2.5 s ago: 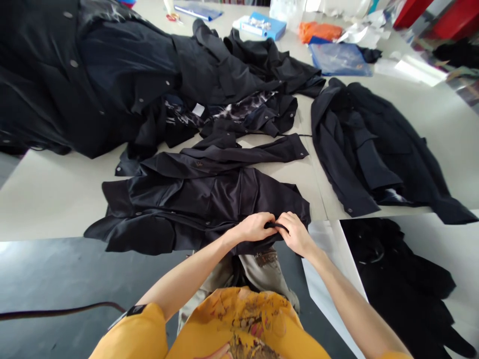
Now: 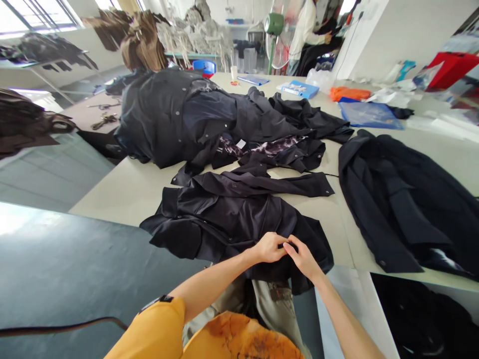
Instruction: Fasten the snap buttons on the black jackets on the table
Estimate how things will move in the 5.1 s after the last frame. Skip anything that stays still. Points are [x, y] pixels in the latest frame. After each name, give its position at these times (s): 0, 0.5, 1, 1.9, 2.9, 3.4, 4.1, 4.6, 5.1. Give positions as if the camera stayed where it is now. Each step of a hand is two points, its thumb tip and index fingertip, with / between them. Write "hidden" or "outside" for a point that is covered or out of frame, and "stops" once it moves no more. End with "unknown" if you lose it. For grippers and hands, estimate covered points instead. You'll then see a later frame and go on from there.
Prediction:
black jacket with snap buttons: [241, 219] [238, 219] [239, 219] [244, 216] [241, 218] [242, 218] [250, 213] [251, 215] [226, 229]
left hand: [289, 248]/[288, 251] [293, 248]/[290, 253] [290, 248]/[288, 253] [291, 252]/[289, 252] [291, 248]/[287, 253] [292, 247]/[288, 251] [321, 185]/[324, 184] [299, 165]/[301, 166] [215, 189]/[223, 190]
right hand: [285, 243]/[285, 247] [290, 257]/[288, 258] [290, 255]/[289, 258] [292, 246]/[295, 256] [287, 254]/[289, 258] [288, 252]/[288, 257] [270, 222]/[271, 221] [273, 225]/[272, 221] [269, 227]/[262, 218]

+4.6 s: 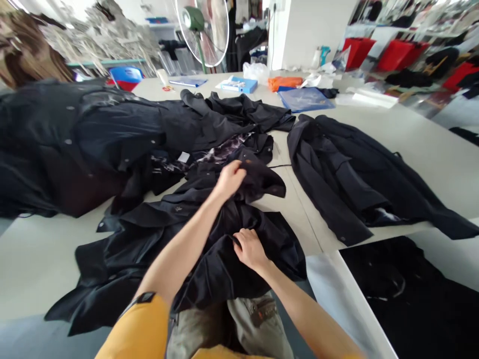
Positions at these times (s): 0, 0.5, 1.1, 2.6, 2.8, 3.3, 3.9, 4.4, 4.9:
black jacket with snap buttons: [201, 244] [89, 338] [124, 303] [145, 280] [147, 277] [152, 275] [155, 271] stops
left hand: [240, 170]/[243, 171] [39, 286]/[79, 269] [184, 308]/[211, 309] [211, 320]/[215, 312] [209, 311]/[206, 306] [202, 326]/[201, 316] [194, 334]/[211, 299] [197, 322]/[209, 302] [197, 311]/[210, 299]
right hand: [234, 243]/[233, 238] [160, 306]/[156, 288] [230, 280]/[203, 331] [205, 301]/[194, 281] [210, 306]/[199, 286] [203, 325]/[188, 304] [191, 336]/[188, 305] [182, 331]/[190, 310] [186, 322]/[201, 308]

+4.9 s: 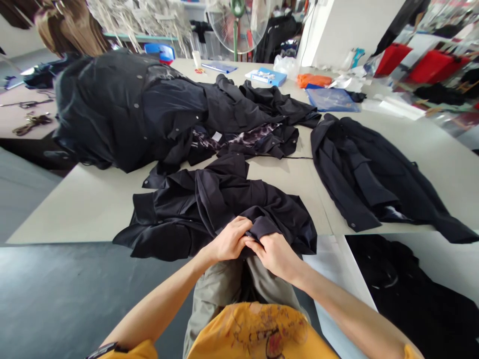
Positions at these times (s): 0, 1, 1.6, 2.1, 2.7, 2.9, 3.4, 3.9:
black jacket with snap buttons: [220, 206] [222, 204] [222, 203] [225, 203] stops
left hand: [251, 236]/[254, 236] [254, 228]/[252, 233] [257, 220]/[259, 222] [257, 227]/[260, 219] [268, 223]/[265, 218] [265, 219]/[267, 216] [271, 221]/[272, 219] [275, 230]/[274, 230]
right hand: [245, 241]/[248, 240] [250, 232]/[250, 229] [258, 228]/[252, 221] [268, 227]/[261, 219] [286, 209]/[272, 214] [289, 206]/[277, 209] [279, 221]/[269, 219] [284, 234]/[283, 237]

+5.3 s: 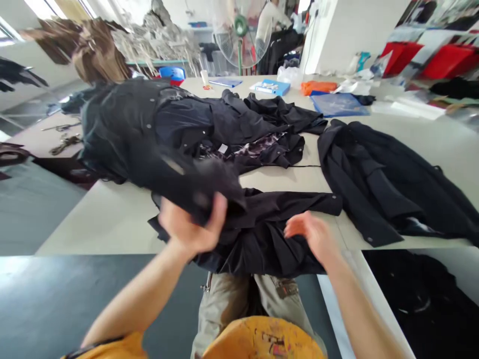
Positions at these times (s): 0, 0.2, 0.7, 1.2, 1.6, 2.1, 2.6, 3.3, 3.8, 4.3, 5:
right hand: [311, 212]/[297, 221] [263, 241]/[250, 257] [238, 265]/[241, 244] [267, 240]/[262, 234] [246, 241]/[234, 238] [235, 239]/[228, 239] [231, 244]/[231, 247] [232, 240]/[234, 246] [236, 232]/[238, 238] [230, 234]/[231, 240] [235, 235]/[236, 239]

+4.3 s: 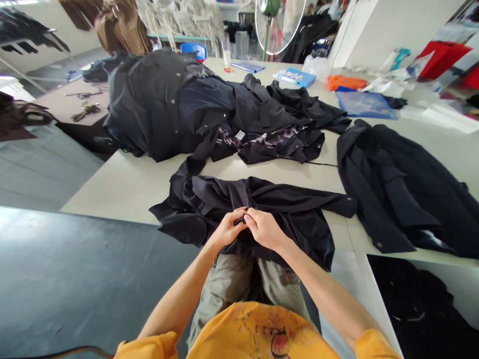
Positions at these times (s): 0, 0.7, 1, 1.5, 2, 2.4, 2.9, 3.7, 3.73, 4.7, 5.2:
left hand: [251, 222]/[250, 224] [250, 222]/[249, 225] [253, 223]/[247, 227] [253, 236]/[249, 235] [250, 225]/[251, 226] [257, 225]/[256, 225] [262, 222]/[258, 227] [264, 232]/[262, 223] [264, 233]/[262, 223] [266, 217]/[261, 220] [265, 216]/[265, 214]
right hand: [246, 217]/[246, 222] [249, 219]/[248, 223] [250, 220]/[252, 225] [248, 232]/[249, 239] [254, 228]/[253, 229] [256, 229]/[253, 230] [255, 230]/[251, 230] [252, 231]/[251, 237] [252, 230]/[252, 237] [256, 218]/[256, 224] [257, 217]/[253, 222]

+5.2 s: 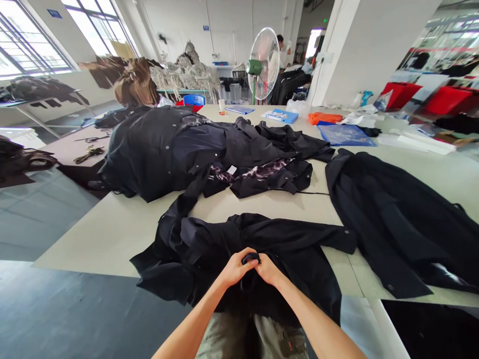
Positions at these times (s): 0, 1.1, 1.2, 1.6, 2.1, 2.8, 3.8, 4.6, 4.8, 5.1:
left hand: [258, 261]/[258, 257] [257, 263]/[260, 255] [256, 263]/[260, 258] [255, 262]/[258, 260] [256, 260]/[260, 258] [254, 262]/[257, 255] [249, 261]/[246, 263] [250, 266]/[248, 270] stops
right hand: [249, 262]/[246, 268] [249, 262]/[244, 268] [247, 263]/[243, 267] [247, 262]/[241, 264] [247, 259]/[242, 262] [249, 262]/[242, 261] [246, 269]/[245, 270] stops

